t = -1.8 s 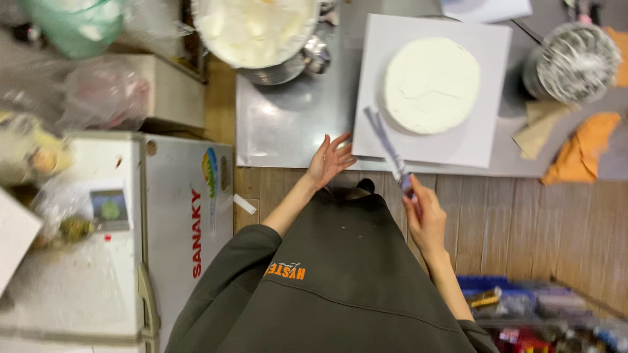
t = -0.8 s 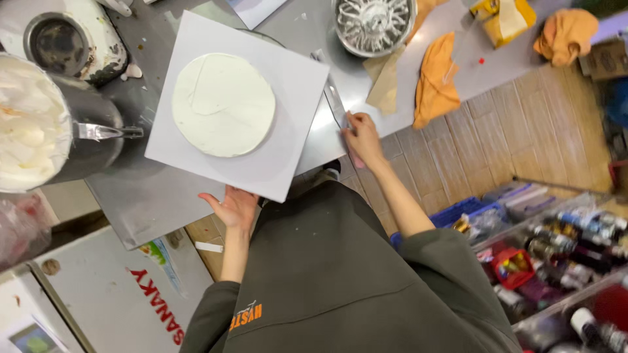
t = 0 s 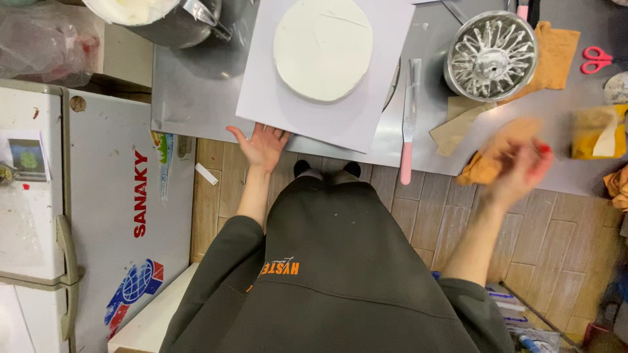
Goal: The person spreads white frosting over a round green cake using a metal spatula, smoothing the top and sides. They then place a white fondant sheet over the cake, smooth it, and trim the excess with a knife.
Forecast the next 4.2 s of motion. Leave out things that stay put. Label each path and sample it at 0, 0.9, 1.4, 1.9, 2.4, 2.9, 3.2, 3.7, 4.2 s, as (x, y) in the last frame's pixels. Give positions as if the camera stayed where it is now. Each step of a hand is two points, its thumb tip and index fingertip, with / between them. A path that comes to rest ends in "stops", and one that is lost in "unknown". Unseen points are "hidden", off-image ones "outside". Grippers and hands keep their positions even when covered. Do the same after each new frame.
white frosted cake on square board: (324, 51) (293, 61) (302, 64) (287, 47) (293, 57) (308, 51) (311, 49) (312, 47) (302, 43)
clear plastic scraper sheet: (515, 142) (358, 98) (359, 112) (328, 101) (327, 117) (316, 84) (316, 77) (310, 76) (330, 53)
left hand: (225, 129)/(266, 109) (200, 100)/(250, 85) (215, 94)/(266, 89) (226, 97)/(272, 91) (212, 88)/(262, 79) (222, 118)/(277, 109) (229, 123)/(281, 113) (245, 124)/(292, 118) (241, 125)/(285, 117)
right hand: (526, 149)/(537, 143) (336, 123)/(346, 113) (328, 134)/(341, 125) (303, 123)/(315, 113) (319, 145)/(325, 135) (328, 85)/(329, 73) (315, 61)/(321, 50) (312, 55)/(320, 45) (330, 28)/(338, 17)

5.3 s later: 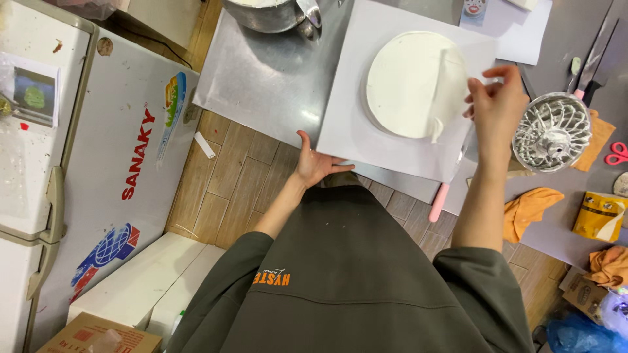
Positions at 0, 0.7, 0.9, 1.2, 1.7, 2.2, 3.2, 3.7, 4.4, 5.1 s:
white frosted cake on square board: (415, 85) (408, 92) (412, 99) (416, 102) (423, 105) (429, 108) (436, 104) (434, 99) (424, 86) (422, 83)
clear plastic scraper sheet: (456, 93) (432, 102) (387, 103) (446, 111) (423, 111) (412, 113) (412, 101) (410, 103) (430, 90) (477, 105)
left hand: (298, 131)/(343, 132) (285, 130)/(329, 125) (288, 131)/(329, 127) (289, 130)/(333, 124) (312, 131)/(352, 135) (307, 131)/(345, 133) (320, 135)/(356, 141) (308, 134)/(351, 136) (300, 138)/(342, 133) (305, 132)/(347, 135)
right hand: (466, 77)/(479, 71) (443, 88)/(455, 82) (395, 84)/(407, 78) (452, 93)/(466, 89) (434, 94)/(448, 89) (422, 95)/(435, 90) (427, 91)/(440, 84) (423, 90)/(437, 84) (440, 73)/(454, 65) (500, 104)/(511, 97)

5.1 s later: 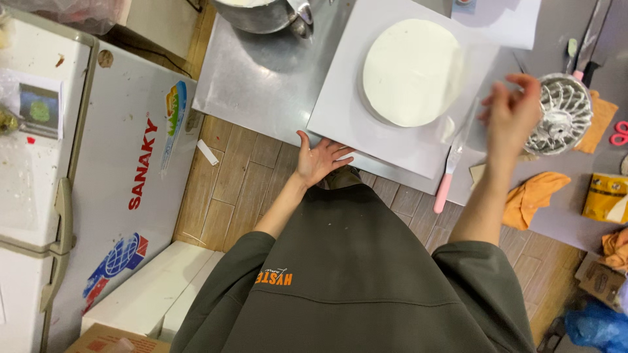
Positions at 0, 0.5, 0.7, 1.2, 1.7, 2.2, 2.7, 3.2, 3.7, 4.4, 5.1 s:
white frosted cake on square board: (413, 74) (424, 80) (435, 83) (407, 93) (427, 79) (434, 94) (425, 91) (437, 90) (411, 80) (413, 72) (391, 67)
clear plastic scraper sheet: (469, 90) (411, 115) (439, 113) (433, 110) (455, 103) (408, 110) (536, 133) (492, 114) (448, 126) (444, 129) (493, 172)
left hand: (301, 131)/(344, 131) (343, 135)/(373, 142) (288, 105)/(333, 98) (279, 119)/(321, 110) (291, 126)/(334, 120) (293, 126)/(343, 128) (280, 113)/(328, 112) (320, 132)/(363, 149) (310, 109)/(356, 118) (294, 87)/(331, 89) (288, 91)/(334, 105)
right hand: (491, 88)/(502, 80) (421, 118)/(431, 109) (445, 116)/(459, 108) (442, 115)/(457, 105) (470, 102)/(486, 93) (426, 110)/(436, 100) (560, 133)/(574, 119) (469, 142)/(480, 134) (424, 148)/(433, 144) (413, 144)/(422, 142) (468, 176)/(474, 175)

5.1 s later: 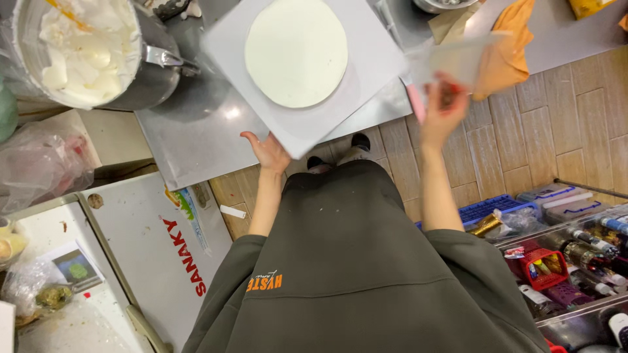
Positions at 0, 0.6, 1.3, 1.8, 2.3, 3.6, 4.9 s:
white frosted cake on square board: (296, 53) (308, 64) (434, 57) (434, 57) (434, 57) (434, 57) (286, 87)
clear plastic scraper sheet: (453, 64) (500, 22) (521, 70) (569, 96) (539, 91) (603, 42) (315, 73)
brown paper napkin: (451, 27) (451, 27) (471, 119) (498, 76) (524, 97) (579, 119) (281, 171)
left hand: (242, 131)/(287, 112) (273, 162)/(304, 138) (461, 105)/(453, 73) (477, 63)/(465, 70) (528, 74)/(513, 68) (557, 107)/(545, 103) (289, 159)/(283, 160)
right hand: (435, 84)/(441, 79) (509, 36)/(489, 36) (535, 78)/(486, 104) (585, 70)/(574, 74) (537, 79)/(551, 82) outside (327, 68)/(325, 68)

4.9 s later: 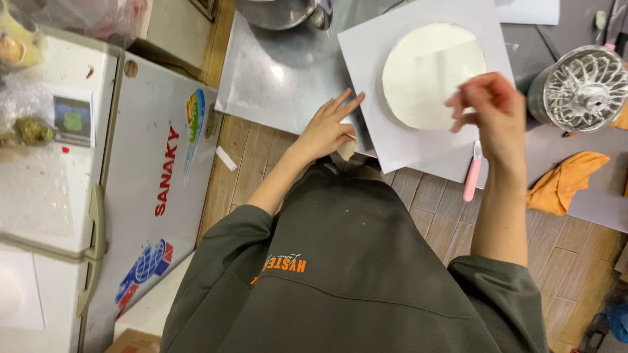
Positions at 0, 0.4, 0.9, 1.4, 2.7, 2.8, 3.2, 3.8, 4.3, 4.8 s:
white frosted cake on square board: (433, 76) (427, 70) (425, 66) (429, 67) (449, 59) (452, 57) (455, 46) (463, 39) (455, 33) (452, 30)
clear plastic scraper sheet: (451, 83) (410, 86) (448, 81) (406, 87) (438, 67) (425, 57) (493, 65) (488, 59) (437, 38) (433, 45)
brown paper napkin: (345, 148) (343, 151) (347, 154) (349, 154) (364, 159) (367, 162) (360, 139) (360, 137) (369, 161) (369, 151)
left hand: (353, 142)/(347, 139) (350, 145)/(343, 143) (352, 149)/(344, 148) (353, 148)/(346, 147) (369, 148)/(367, 146) (373, 151)/(370, 149) (367, 131)/(361, 128) (368, 128)/(362, 126) (375, 151)/(374, 149) (378, 143)/(373, 139)
right hand: (468, 86)/(465, 85) (411, 68)/(416, 61) (464, 71)/(471, 65) (420, 88)/(425, 82) (452, 48)/(455, 45) (445, 42)/(448, 39) (514, 51)/(521, 46) (509, 44)/(516, 41) (456, 21)/(461, 16) (454, 23)/(458, 18)

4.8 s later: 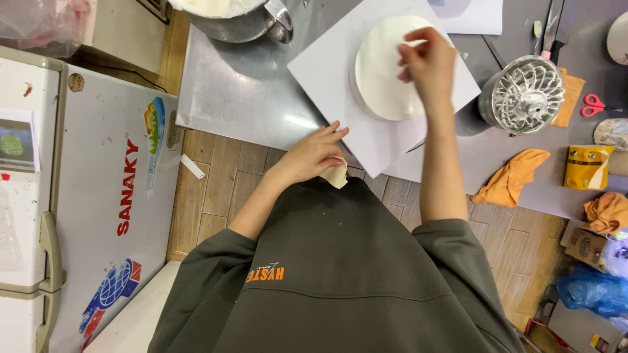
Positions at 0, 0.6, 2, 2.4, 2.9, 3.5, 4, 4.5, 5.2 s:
white frosted cake on square board: (400, 69) (390, 72) (384, 68) (386, 76) stops
clear plastic scraper sheet: (388, 67) (407, 72) (418, 75) (368, 68) (388, 75) (434, 87) (351, 140) (356, 186) (475, 216)
brown paper napkin: (335, 174) (322, 163) (315, 166) (335, 189) (323, 179) (318, 172) (338, 104) (329, 160) (473, 199)
left hand: (342, 165)/(337, 161) (328, 156)/(323, 155) (325, 156)/(318, 155) (343, 182)/(342, 179) (330, 173)/(326, 167) (319, 159)/(321, 156) (318, 103)/(323, 106) (334, 158)/(326, 143) (477, 193)/(457, 178)
right hand: (406, 47)/(409, 41) (425, 61)/(430, 55) (440, 65)/(447, 61) (383, 54)/(388, 50) (405, 64)/(410, 57) (451, 80)/(459, 75) (367, 126)/(373, 116) (351, 155)/(362, 149) (509, 212)/(523, 212)

